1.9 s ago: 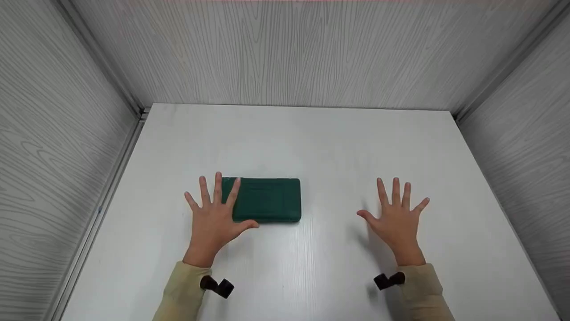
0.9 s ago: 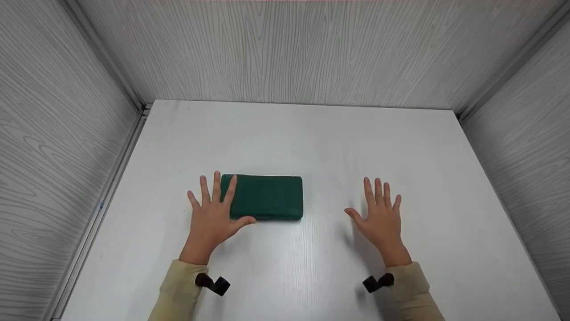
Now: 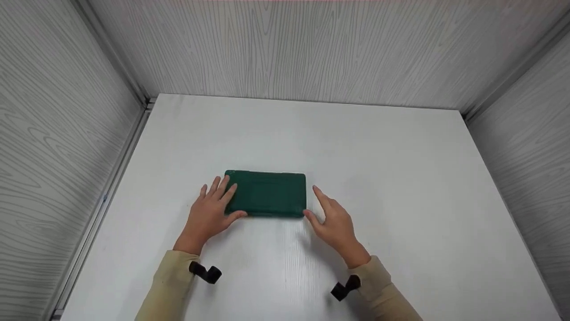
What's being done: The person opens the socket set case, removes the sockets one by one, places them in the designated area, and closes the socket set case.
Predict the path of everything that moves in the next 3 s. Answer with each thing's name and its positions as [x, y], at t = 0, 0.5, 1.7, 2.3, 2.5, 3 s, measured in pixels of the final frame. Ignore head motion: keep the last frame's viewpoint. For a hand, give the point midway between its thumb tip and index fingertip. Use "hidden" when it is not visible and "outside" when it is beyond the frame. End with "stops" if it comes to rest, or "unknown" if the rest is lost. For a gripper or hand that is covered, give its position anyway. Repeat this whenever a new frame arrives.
right hand: [305, 196] [283, 203] [267, 211] [266, 207] [266, 208] [267, 213]

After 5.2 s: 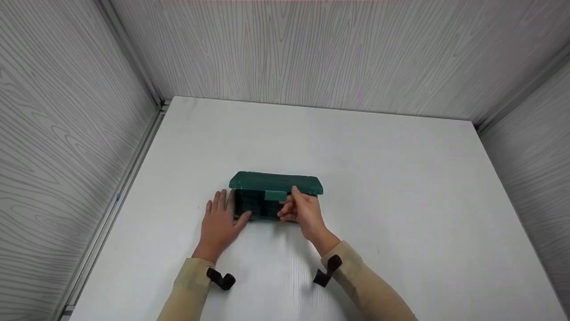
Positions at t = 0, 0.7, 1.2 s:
left hand: [238, 197] [236, 194] [236, 180]

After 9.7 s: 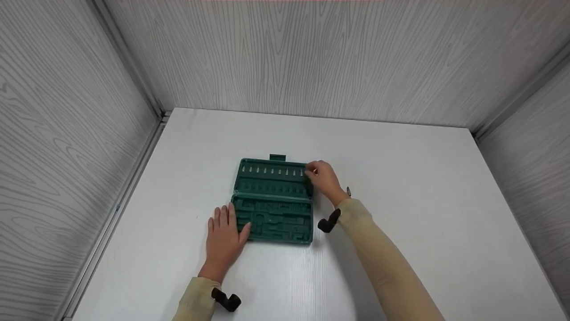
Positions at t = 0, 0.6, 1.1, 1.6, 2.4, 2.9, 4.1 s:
small metal socket bit: [302, 173] [302, 174] [301, 173] [301, 173] [321, 172] [354, 190] [357, 192]
right hand: [303, 166] [296, 167] [297, 166] [298, 167] [318, 168] [351, 183] [356, 181]

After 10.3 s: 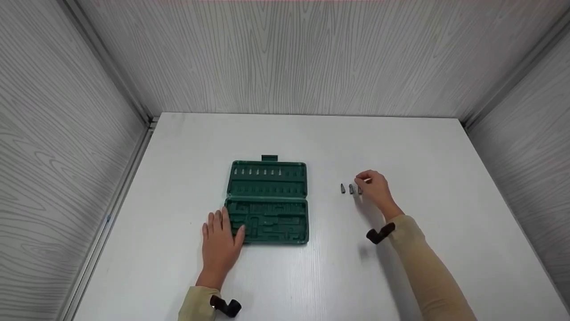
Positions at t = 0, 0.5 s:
right hand: [352, 174] [318, 170]

